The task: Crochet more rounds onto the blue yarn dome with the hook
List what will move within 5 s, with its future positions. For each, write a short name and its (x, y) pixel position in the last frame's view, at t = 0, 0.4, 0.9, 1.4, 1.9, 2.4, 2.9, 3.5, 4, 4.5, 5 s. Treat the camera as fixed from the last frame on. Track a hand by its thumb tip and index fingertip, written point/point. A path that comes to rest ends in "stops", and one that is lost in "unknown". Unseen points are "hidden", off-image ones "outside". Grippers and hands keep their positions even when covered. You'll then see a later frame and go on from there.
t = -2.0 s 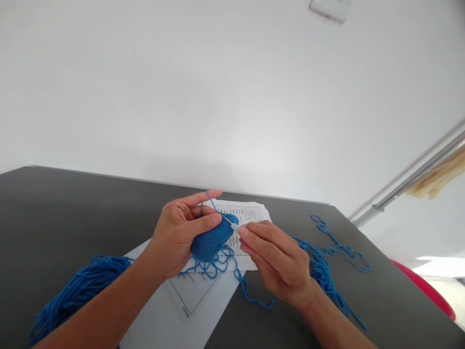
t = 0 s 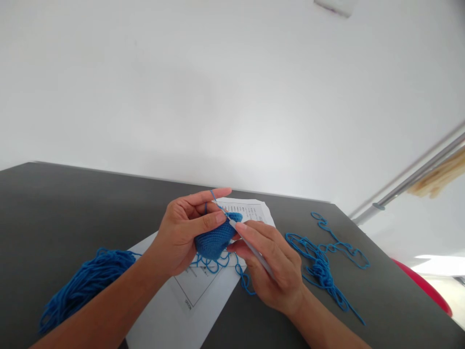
blue crocheted dome: (217, 237) (210, 240) (205, 244) (201, 249) (206, 247) (219, 238) (222, 231) (221, 233) (222, 235) (222, 234) (219, 232)
grey crochet hook: (247, 242) (251, 232) (253, 233) (257, 236) (259, 227) (246, 225) (249, 222) (252, 224) (254, 224) (259, 227) (266, 229)
left hand: (231, 212)/(230, 191) (225, 217)/(225, 197) (225, 226)/(228, 209) (224, 231)/(228, 219) (225, 230)/(229, 219) (234, 221)/(234, 202) (232, 221)/(230, 201) (233, 225)/(231, 199) (233, 225)/(234, 203) (232, 227)/(234, 205) (230, 224)/(231, 204)
right hand: (242, 250)/(237, 226) (248, 238)/(239, 225) (256, 240)/(244, 230) (258, 244)/(246, 235) (266, 223)/(256, 222) (249, 223)/(237, 217) (255, 219)/(243, 213) (256, 223)/(247, 219) (257, 222)/(250, 218) (258, 228)/(253, 221) (261, 229)/(257, 224)

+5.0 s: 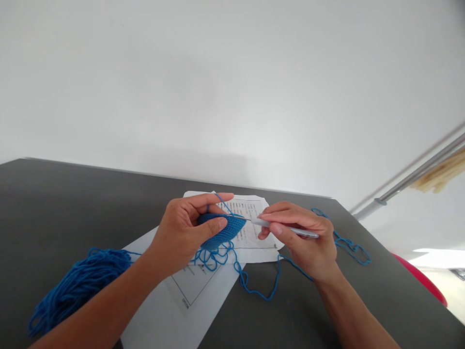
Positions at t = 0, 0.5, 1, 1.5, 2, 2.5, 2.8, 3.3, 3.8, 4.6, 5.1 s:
blue crocheted dome: (220, 230) (219, 226) (221, 223) (226, 225) (223, 225) (217, 229) (213, 234) (212, 222) (209, 223) (215, 222) (217, 229)
grey crochet hook: (275, 226) (276, 226) (264, 230) (262, 227) (262, 227) (241, 229) (242, 231) (248, 223) (250, 229) (253, 223) (244, 243)
left hand: (233, 220)/(233, 198) (230, 217)/(231, 203) (232, 216)/(235, 200) (238, 217)/(236, 193) (238, 216)/(234, 193) (233, 207)/(226, 187) (228, 208)/(226, 185) (228, 203)/(223, 185) (225, 210)/(226, 205) (228, 209)/(230, 194) (231, 208)/(227, 185)
right hand: (268, 226)/(264, 220) (266, 225)/(261, 219) (253, 228)/(246, 220) (258, 228)/(254, 216) (256, 228)/(252, 216) (241, 242)/(234, 222) (243, 247)/(239, 229) (253, 238)/(241, 219) (261, 242)/(241, 226) (252, 216)/(245, 213) (239, 248)/(237, 228)

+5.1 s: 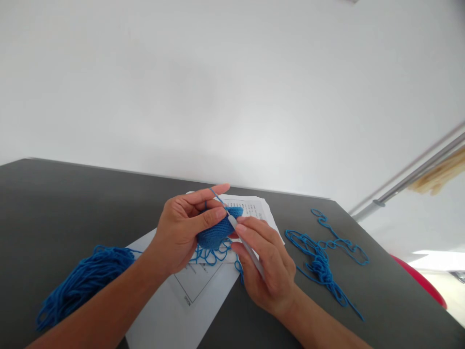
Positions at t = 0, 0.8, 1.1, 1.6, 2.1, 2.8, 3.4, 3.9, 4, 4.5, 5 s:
blue crocheted dome: (217, 228) (208, 236) (205, 237) (204, 239) (204, 242) (216, 237) (222, 237) (225, 229) (225, 228) (223, 231) (218, 232)
grey crochet hook: (242, 240) (261, 227) (262, 228) (261, 230) (264, 229) (248, 221) (251, 218) (253, 218) (253, 218) (253, 217) (259, 223)
left hand: (230, 208)/(227, 187) (230, 218)/(230, 209) (227, 229)/(228, 216) (227, 228)/(224, 229) (226, 231)/(225, 233) (238, 224)/(238, 218) (241, 229)/(237, 234) (239, 228)/(238, 226) (238, 227)/(238, 219) (238, 225)/(234, 200) (236, 223)/(231, 199)
right hand: (237, 245)/(235, 227) (260, 236)/(254, 224) (262, 239)/(254, 228) (264, 240)/(254, 232) (263, 236)/(257, 228) (251, 219)/(245, 215) (254, 216)/(246, 213) (257, 214)/(249, 212) (257, 214)/(250, 212) (258, 214)/(250, 210) (259, 223)/(253, 217)

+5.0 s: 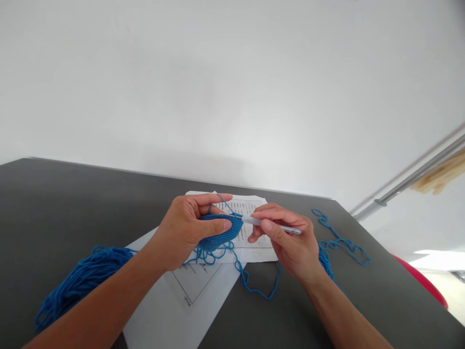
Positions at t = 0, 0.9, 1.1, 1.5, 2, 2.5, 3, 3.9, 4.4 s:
grey crochet hook: (262, 223) (269, 224) (269, 225) (267, 225) (257, 225) (257, 226) (259, 226) (241, 230) (246, 232)
left hand: (238, 223)/(233, 198) (236, 220)/(230, 198) (235, 217)/(229, 196) (236, 217)/(228, 195) (232, 202)/(239, 199) (244, 222)/(234, 193) (237, 216)/(228, 187) (235, 208)/(225, 181) (232, 206)/(228, 182)
right hand: (262, 223)/(256, 217) (265, 222)/(262, 220) (263, 222)/(260, 220) (259, 223)/(255, 220) (251, 222)/(243, 215) (255, 225)/(247, 219) (257, 227)/(251, 219) (247, 246)/(234, 231) (246, 247)/(239, 232)

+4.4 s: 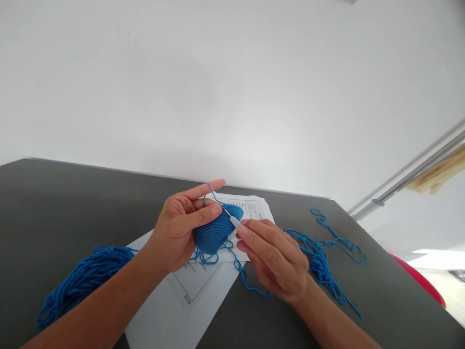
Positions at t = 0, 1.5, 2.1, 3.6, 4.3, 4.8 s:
blue crocheted dome: (216, 230) (216, 220) (217, 229) (207, 243) (213, 235) (223, 225)
grey crochet hook: (243, 230) (246, 221) (244, 238) (268, 228) (254, 218) (254, 216)
left hand: (229, 205)/(226, 182) (228, 210)/(226, 184) (231, 206)/(229, 181) (226, 228)/(234, 219) (230, 219)/(233, 208) (234, 218)/(233, 195)
right hand: (242, 244)/(235, 229) (247, 218)/(238, 210) (239, 250)/(240, 221) (268, 237)/(259, 227) (260, 210)/(250, 212) (257, 213)/(246, 213)

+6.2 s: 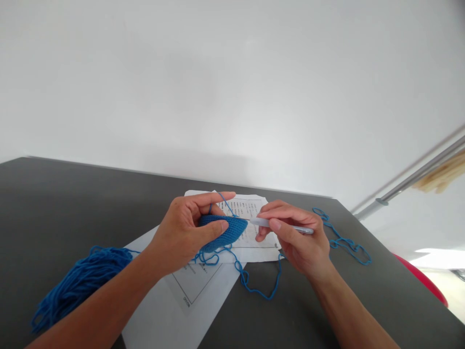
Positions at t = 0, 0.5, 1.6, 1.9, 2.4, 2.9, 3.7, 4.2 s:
blue crocheted dome: (222, 232) (220, 230) (221, 225) (220, 227) (215, 232) (211, 222) (215, 219) (222, 227)
grey crochet hook: (272, 225) (276, 226) (259, 232) (249, 231) (247, 229) (247, 228) (253, 217) (246, 237)
left hand: (236, 222)/(235, 196) (233, 219)/(235, 197) (230, 215)/(237, 198) (236, 208)/(230, 190) (233, 206)/(229, 186) (227, 207)/(225, 188) (225, 208)/(226, 206) (235, 206)/(232, 186)
right hand: (271, 222)/(264, 219) (271, 226)/(267, 220) (248, 229)/(241, 221) (245, 235)/(236, 219) (246, 244)/(238, 224) (256, 241)/(236, 224) (257, 210)/(246, 211) (241, 242)/(237, 217)

